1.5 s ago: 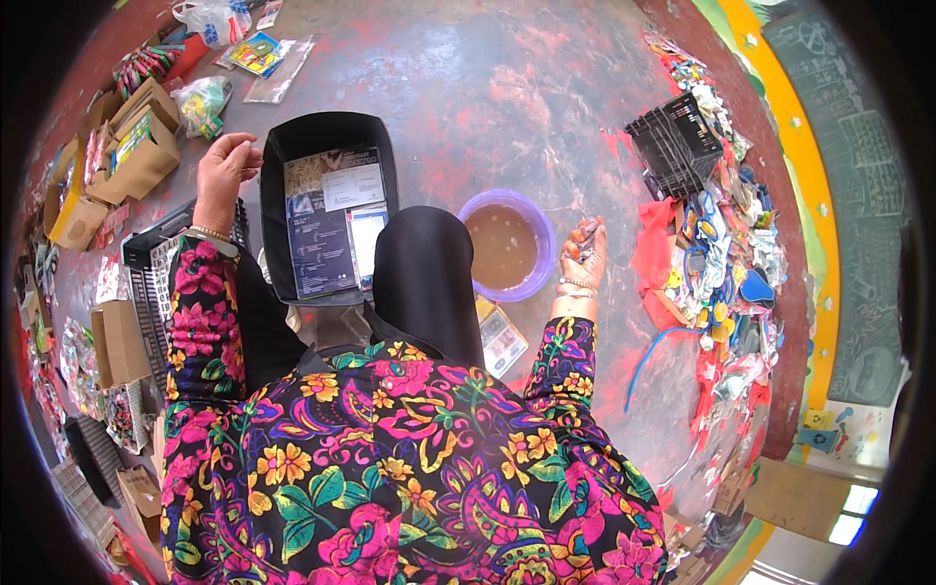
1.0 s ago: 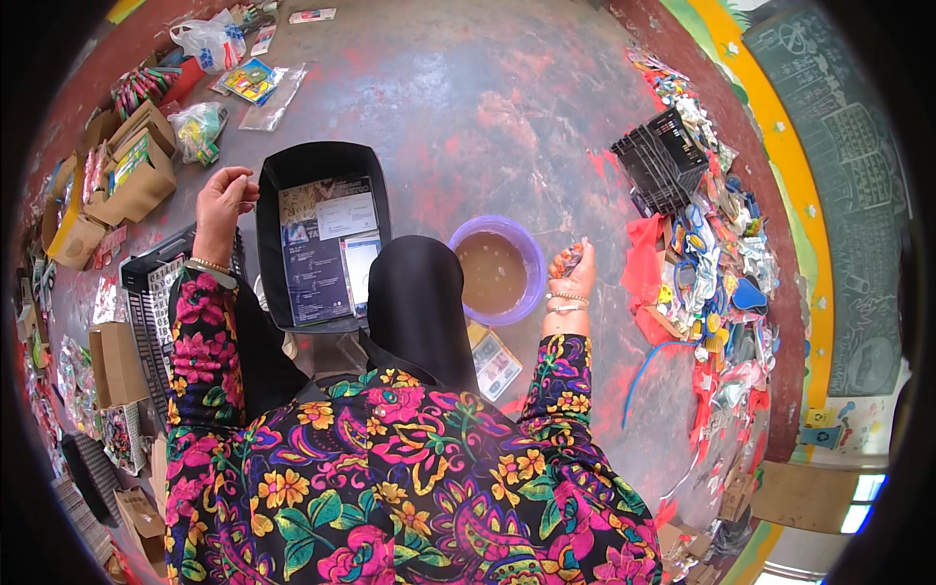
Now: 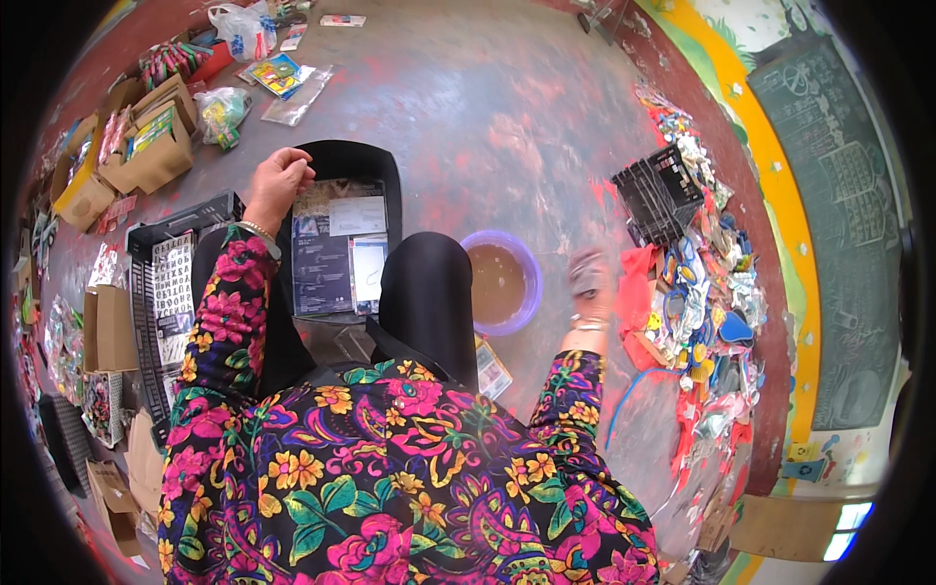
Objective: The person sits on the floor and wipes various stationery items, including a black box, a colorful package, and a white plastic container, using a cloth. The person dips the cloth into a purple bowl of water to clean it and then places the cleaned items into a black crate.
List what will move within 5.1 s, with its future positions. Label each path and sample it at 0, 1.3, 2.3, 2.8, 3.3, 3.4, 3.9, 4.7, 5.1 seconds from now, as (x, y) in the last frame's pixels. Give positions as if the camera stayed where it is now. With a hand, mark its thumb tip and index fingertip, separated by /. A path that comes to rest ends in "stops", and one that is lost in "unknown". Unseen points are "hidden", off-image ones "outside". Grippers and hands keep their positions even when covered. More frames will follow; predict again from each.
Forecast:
mauve-grey cloth: (586, 273) (336, 180) (338, 205) (339, 217) (343, 216) (353, 217) (370, 195) (350, 180) (354, 183)
left hand: (303, 162)/(308, 161) (253, 171)/(262, 155) (385, 240)/(397, 228) (393, 252)/(392, 243) (414, 287)/(427, 282) (413, 288)/(424, 283) (183, 213)/(194, 214) (220, 299)/(221, 299) (210, 280)/(207, 289)
right hand: (599, 269)/(598, 258) (430, 165)/(418, 163) (353, 219)/(340, 213) (328, 236)/(328, 210) (322, 213)/(322, 187) (319, 208)/(319, 182) (328, 176)/(324, 158) (333, 168)/(330, 156) (334, 169)/(331, 159)

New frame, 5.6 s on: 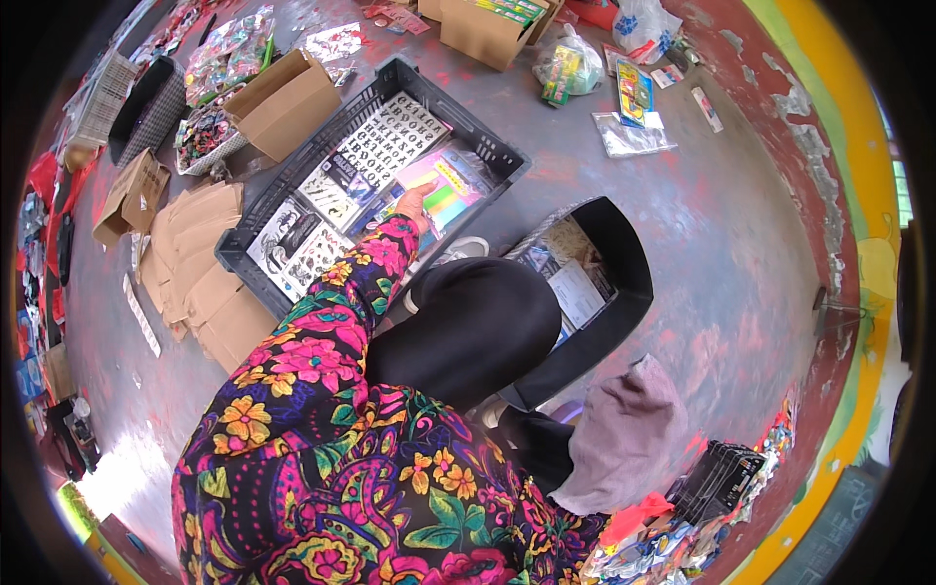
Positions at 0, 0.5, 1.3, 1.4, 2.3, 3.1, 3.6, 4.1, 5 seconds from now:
mauve-grey cloth: (626, 437) (622, 443) (606, 450) (607, 454) (642, 418) (696, 397) (642, 380) (661, 389) (660, 425)
pink packet of colored paper strips: (443, 190) (401, 194) (264, 206) (265, 208) (682, 401) (695, 334) (702, 390) (668, 434) (619, 459)
left hand: (432, 182)/(433, 181) (376, 198)/(382, 191) (251, 213)/(267, 195) (257, 209)/(275, 189) (660, 290)/(663, 285) (648, 258)/(660, 255) (654, 340)/(660, 357) (609, 390)/(655, 370) (586, 406)/(601, 404)
right hand: (632, 397)/(637, 386) (624, 402)/(626, 394) (617, 407)/(620, 395) (618, 409)/(621, 396) (695, 400)/(698, 388) (707, 413)/(710, 390) (599, 363)/(635, 336) (641, 373)/(670, 352) (648, 408)/(664, 390)

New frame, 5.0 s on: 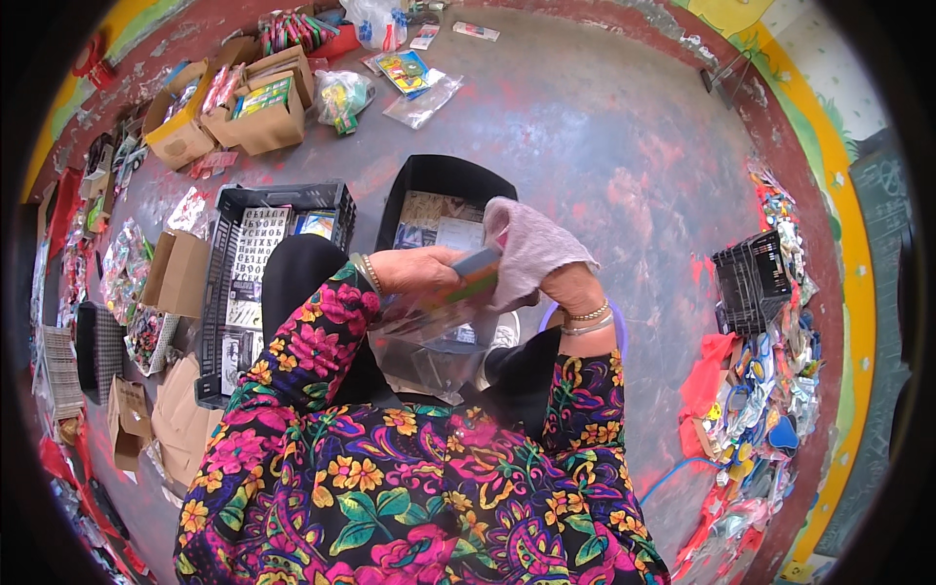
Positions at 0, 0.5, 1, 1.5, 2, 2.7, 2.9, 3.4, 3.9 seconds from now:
mauve-grey cloth: (529, 249) (529, 245) (548, 244) (610, 230) (556, 245) (587, 236) (568, 246) (582, 233) (584, 238)
pink packet of colored paper strips: (456, 287) (447, 296) (450, 297) (466, 273) (465, 296) (452, 259) (461, 264) (480, 265) (466, 261)
left hand: (454, 290)/(481, 283) (484, 264)/(486, 267) (494, 260)/(498, 256) (459, 225)/(467, 231) (478, 240)/(480, 248) (410, 181)/(426, 183) (433, 196)/(445, 199) (459, 209)/(471, 212) (440, 198)/(453, 201)
right hand: (498, 244)/(497, 221) (502, 230)/(501, 222) (532, 227)/(532, 215) (595, 222)/(591, 207) (518, 244)/(520, 226) (598, 243)/(584, 223) (552, 232)/(547, 213) (569, 216)/(572, 210) (620, 213)/(613, 205)

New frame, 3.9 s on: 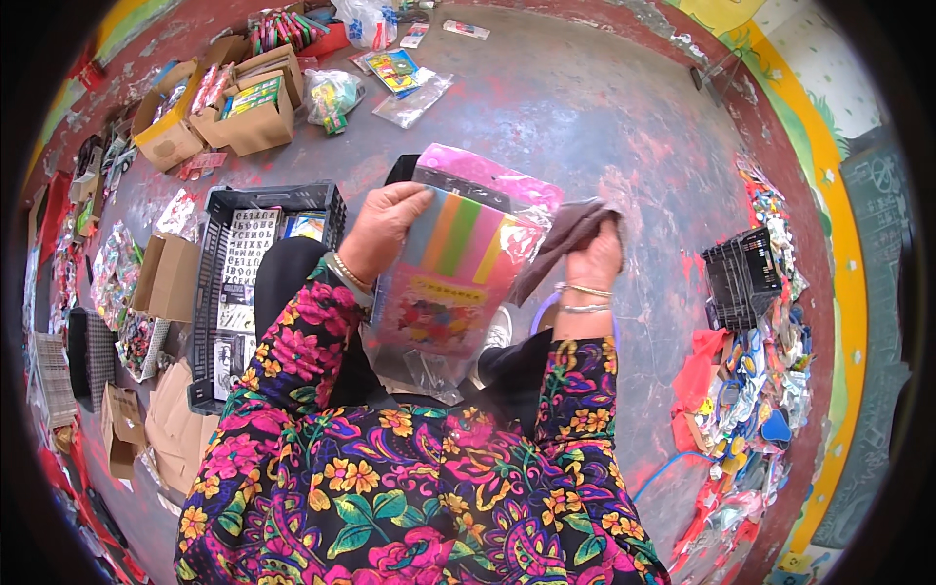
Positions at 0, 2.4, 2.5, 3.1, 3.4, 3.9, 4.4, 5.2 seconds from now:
mauve-grey cloth: (573, 235) (563, 218) (564, 217) (507, 247) (499, 225) (530, 210) (581, 236) (484, 231)
pink packet of colored paper strips: (456, 260) (474, 239) (477, 238) (455, 208) (465, 300) (467, 273) (430, 181) (446, 173)
left hand: (431, 197)/(443, 200) (455, 231)/(472, 219) (457, 234)/(470, 223) (447, 219)/(461, 192) (475, 259)/(493, 227) (466, 265)/(483, 228) (403, 180)/(431, 178) (393, 176)/(436, 172)
right hand: (609, 211)/(601, 203) (545, 209)/(548, 195) (547, 208)/(550, 194) (464, 248)/(464, 207) (456, 231)/(481, 184) (511, 203)/(528, 173) (549, 229)/(569, 189) (452, 216)/(477, 183)

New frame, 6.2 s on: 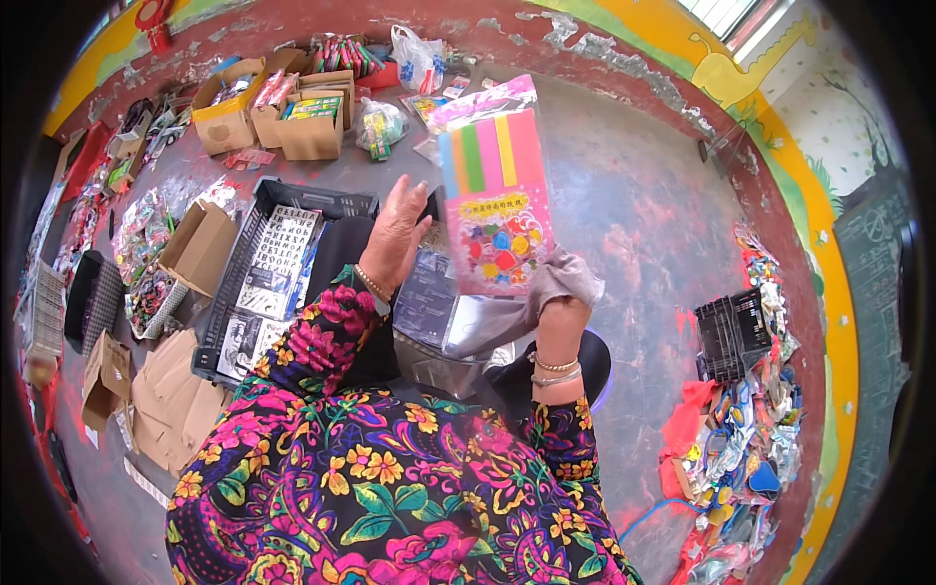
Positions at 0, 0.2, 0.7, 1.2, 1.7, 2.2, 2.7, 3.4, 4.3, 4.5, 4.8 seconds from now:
mauve-grey cloth: (544, 292) (505, 297) (513, 317) (509, 223) (457, 257) (475, 246) (498, 229) (556, 229) (442, 237) (414, 287) (481, 276)
pink packet of colored paper strips: (496, 190) (449, 200) (406, 198) (451, 242) (464, 260) (449, 281) (455, 303) (463, 272) (474, 200) (449, 205) (425, 199)
left hand: (413, 186)/(421, 179) (422, 179)/(438, 169) (380, 193)/(395, 176) (424, 222)/(451, 213) (437, 249)/(468, 236) (445, 237)/(484, 209) (479, 253)/(506, 237) (474, 220)/(509, 212) (428, 173)/(461, 172) (395, 154)/(425, 147) (358, 135)/(400, 127)
right hand: (542, 271)/(547, 263) (499, 285)/(501, 262) (519, 287)/(527, 268) (504, 221)/(511, 190) (441, 283)/(455, 233) (450, 259)/(487, 207) (473, 233)/(497, 189) (535, 222)/(535, 202) (421, 257)/(435, 207) (403, 306)/(399, 270) (483, 267)/(488, 246)

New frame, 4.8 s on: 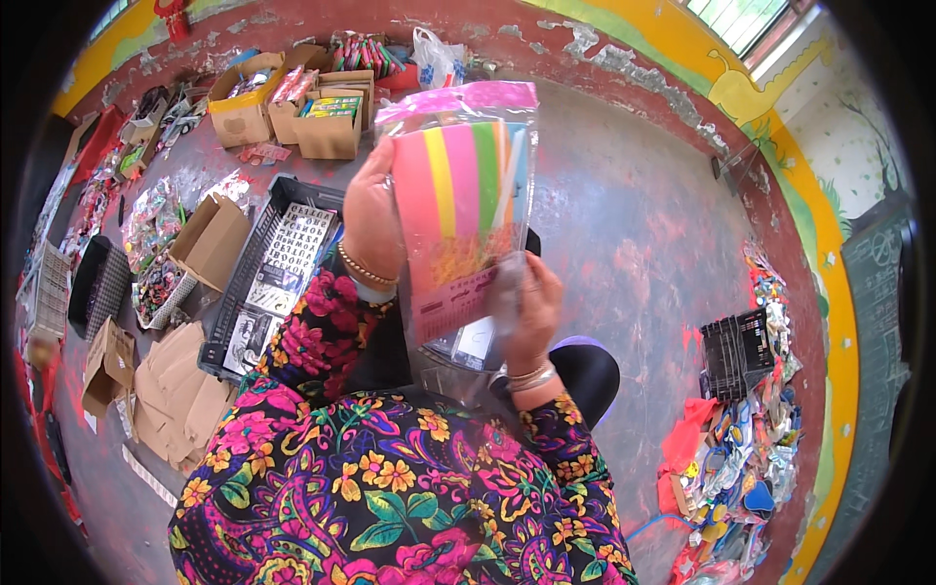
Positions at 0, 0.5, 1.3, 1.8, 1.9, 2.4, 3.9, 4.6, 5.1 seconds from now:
mauve-grey cloth: (506, 292) (569, 272) (564, 274) (555, 312) (577, 307) (508, 255) (451, 264) (556, 316) hidden
pink packet of colored paper strips: (458, 212) (480, 267) (511, 273) (472, 202) (471, 203) (497, 212) (482, 203) (507, 240) (510, 245)
left hand: (391, 140)/(436, 135) (446, 170)/(481, 171) (488, 255)/(503, 249) (442, 200)/(456, 193) (441, 201)/(455, 195) (472, 220)/(493, 215) (449, 210)/(471, 204) (470, 236)/(492, 229) (485, 245)/(482, 225)
right hand: (508, 284)/(515, 262) (579, 270)/(556, 248) (557, 269)/(555, 261) (569, 292)/(562, 280) (594, 285)/(586, 274) (537, 227)/(539, 202) (470, 282)/(471, 256) (558, 294)/(541, 291) (501, 294)/(511, 270)

